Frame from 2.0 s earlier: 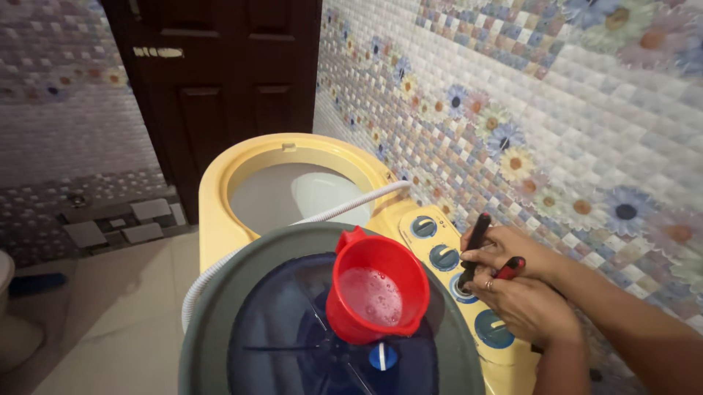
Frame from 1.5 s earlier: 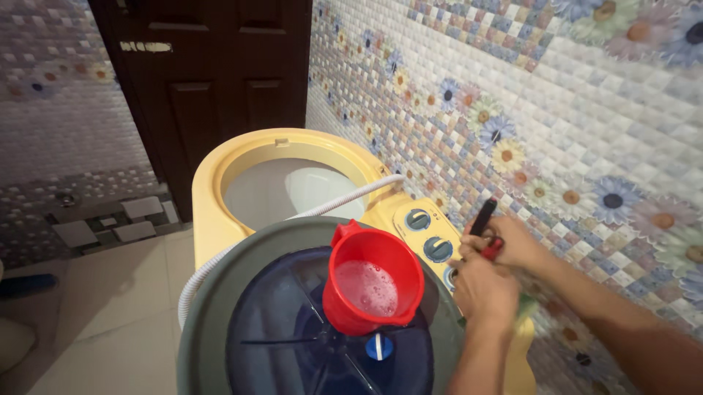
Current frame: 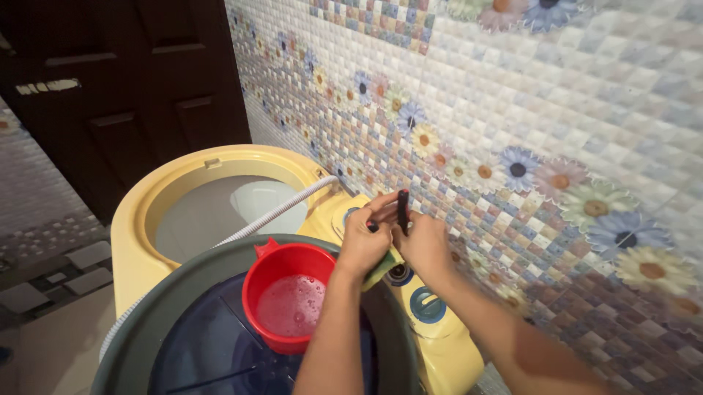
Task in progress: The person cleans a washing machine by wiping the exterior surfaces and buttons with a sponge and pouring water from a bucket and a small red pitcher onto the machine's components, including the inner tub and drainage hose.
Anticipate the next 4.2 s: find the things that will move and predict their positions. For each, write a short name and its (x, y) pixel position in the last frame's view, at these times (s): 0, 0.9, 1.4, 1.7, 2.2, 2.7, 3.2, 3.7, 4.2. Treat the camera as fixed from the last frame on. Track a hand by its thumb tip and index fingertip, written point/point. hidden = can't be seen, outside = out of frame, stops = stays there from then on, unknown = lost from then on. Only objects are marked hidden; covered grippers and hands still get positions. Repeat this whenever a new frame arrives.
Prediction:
red and black pliers: (398, 227) (398, 244) (405, 239) (405, 238) (394, 250) (434, 272) (414, 252) (429, 218) (431, 215)
green and yellow sponge: (382, 268) (366, 268) (376, 271) (381, 283) (358, 271) (413, 252) (378, 260) (387, 270) (397, 280)
left hand: (384, 226)/(398, 193) (383, 228)/(415, 213) (393, 239)/(428, 220) (385, 235)/(407, 210) (372, 248)/(410, 230) (436, 244)/(462, 252) (400, 220)/(417, 211) (441, 224)/(410, 211) (424, 224)/(407, 205)
right hand: (395, 227)/(402, 222) (404, 237)/(413, 247) (400, 239)/(400, 229) (395, 238)/(386, 232) (403, 243)/(414, 252) (423, 275)/(428, 280) (413, 267)/(407, 258) (433, 257)/(426, 251) (428, 239)/(410, 231)

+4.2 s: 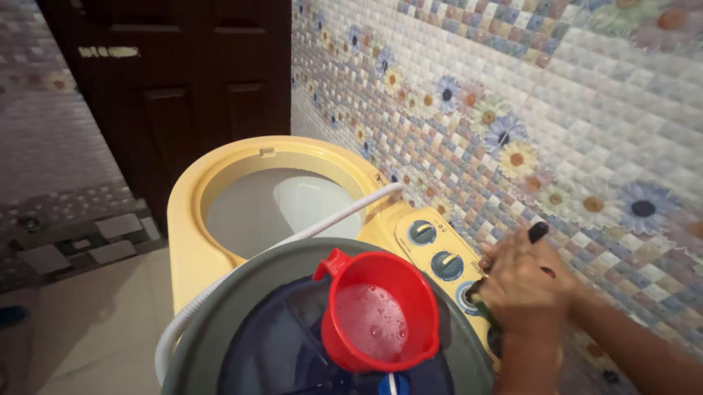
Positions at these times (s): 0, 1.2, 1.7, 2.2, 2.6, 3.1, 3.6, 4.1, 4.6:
red and black pliers: (525, 246) (487, 267) (488, 276) (488, 264) (489, 268) (497, 273) outside hidden hidden
green and yellow sponge: (487, 313) (501, 312) (462, 294) (478, 309) (469, 277) (477, 275) outside hidden hidden
left hand: (529, 256)/(506, 231) (478, 270)/(493, 249) (464, 251)/(490, 247) (464, 257)/(486, 253) (453, 236)/(469, 227) (472, 223)/(484, 222) (698, 127)/outside unknown
right hand: (508, 270)/(486, 257) (479, 268)/(478, 264) (483, 286)/(493, 292) (483, 277)/(504, 279) (484, 282)/(485, 275) (489, 280)/(502, 290) (671, 235)/outside unknown

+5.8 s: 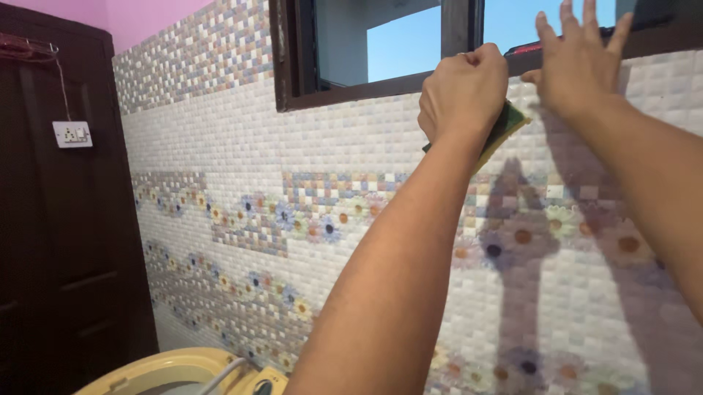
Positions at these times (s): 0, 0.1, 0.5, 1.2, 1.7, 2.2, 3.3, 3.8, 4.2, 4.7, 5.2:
green and yellow sponge: (497, 132) (488, 137) (356, 181) (201, 388) outside outside hidden hidden hidden hidden outside
left hand: (483, 52)/(485, 69) (473, 49)/(477, 68) (318, 56)/(340, 79) (183, 343)/(197, 359) outside outside outside outside (149, 380)/(163, 386) outside outside
right hand: (521, 79)/(543, 14) (508, 84)/(527, 16) (388, 117)/(382, 50) (182, 379)/(184, 390) outside outside outside outside outside outside outside

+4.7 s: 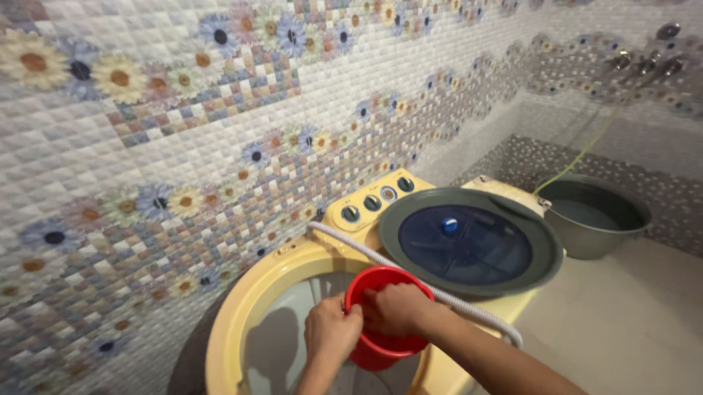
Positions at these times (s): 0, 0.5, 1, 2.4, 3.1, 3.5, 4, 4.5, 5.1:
green and yellow sponge: hidden (383, 326) (443, 344) (429, 365) (412, 389) (426, 364) outside (302, 354) (220, 306)
small red plastic pitcher: (387, 318) (372, 345) (371, 367) (359, 361) (356, 358) (354, 357) (342, 359) (253, 277) (222, 245)
left hand: (359, 301)/(358, 298) (343, 322)/(345, 320) (341, 361)/(343, 340) (329, 350)/(334, 339) (326, 346)/(334, 329) (324, 346)/(330, 330) (305, 336)/(313, 326) (220, 257)/(230, 245) (195, 232)/(208, 226)
right hand: (375, 324)/(385, 320) (377, 306)/(372, 302) (441, 354)/(452, 332) (428, 382)/(435, 357) outside/(414, 377) (427, 371)/(430, 350) outside (213, 336)/(245, 339) (209, 330)/(213, 296)

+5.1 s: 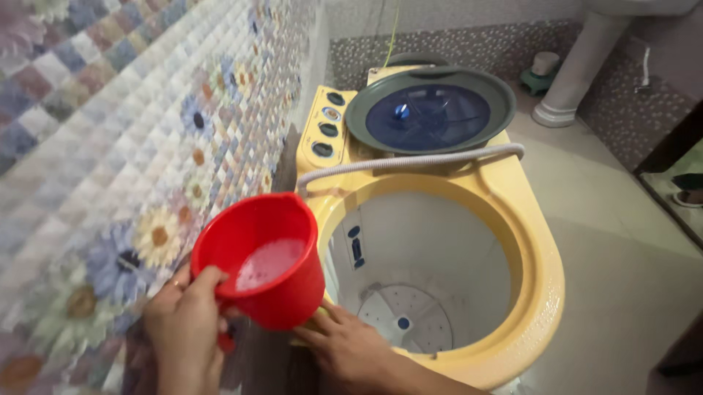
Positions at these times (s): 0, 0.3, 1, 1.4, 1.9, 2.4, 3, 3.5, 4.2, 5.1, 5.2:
green and yellow sponge: (311, 326) hidden hidden hidden (315, 191) hidden hidden hidden (354, 183) (302, 199) (308, 200)
small red plastic pitcher: (263, 260) (249, 269) (251, 245) (288, 208) (305, 203) (296, 198) (342, 109) (402, 103) stops
left hand: (217, 270)/(220, 254) (212, 278)/(209, 260) (215, 267)/(202, 241) (258, 204)/(252, 195) (278, 186)/(276, 212) (270, 178)/(270, 198) (314, 109)/(319, 106) (389, 97)/(387, 99) (314, 176)/(303, 166) (299, 215)/(282, 204) (299, 214)/(282, 204)
right hand: (323, 357)/(293, 325) (280, 262)/(279, 249) (294, 237)/(286, 212) (331, 200)/(332, 188) (322, 212)/(312, 188) (323, 210)/(317, 205) (362, 192)/(359, 185) (383, 204)/(381, 197) (361, 206)/(350, 185) (306, 220)/(296, 201) (309, 229)/(299, 211)

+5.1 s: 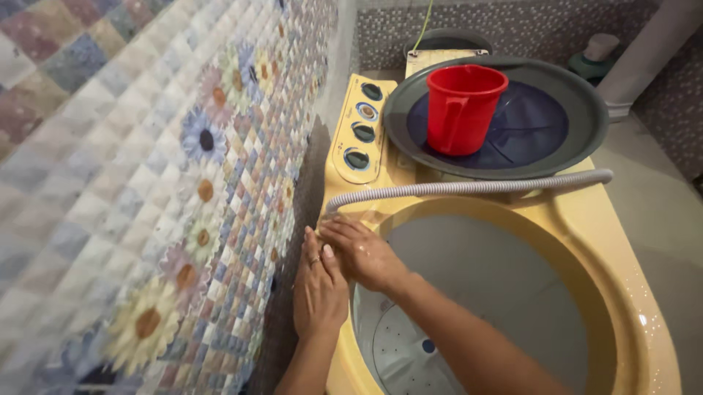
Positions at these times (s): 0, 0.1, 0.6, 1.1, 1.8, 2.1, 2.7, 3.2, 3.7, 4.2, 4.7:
green and yellow sponge: (330, 223) (337, 224) (327, 201) (334, 216) (346, 240) (352, 333) outside hidden hidden hidden hidden
left hand: (326, 247)/(305, 227) (326, 245)/(306, 226) (335, 255)/(316, 230) (323, 249)/(305, 225) (321, 248)/(300, 223) (318, 248)/(296, 223) (345, 299)/(337, 260) (372, 305)/(362, 311) (370, 315)/(360, 299) (369, 298)/(365, 263) (355, 284)/(342, 247)
right hand: (334, 250)/(323, 225) (337, 261)/(326, 237) (348, 220)/(331, 203) (336, 290)/(337, 255) (332, 275)/(335, 237) (360, 369)/(340, 336) outside outside (396, 384)/(398, 374) (376, 346)/(369, 363) (364, 304)/(345, 312)

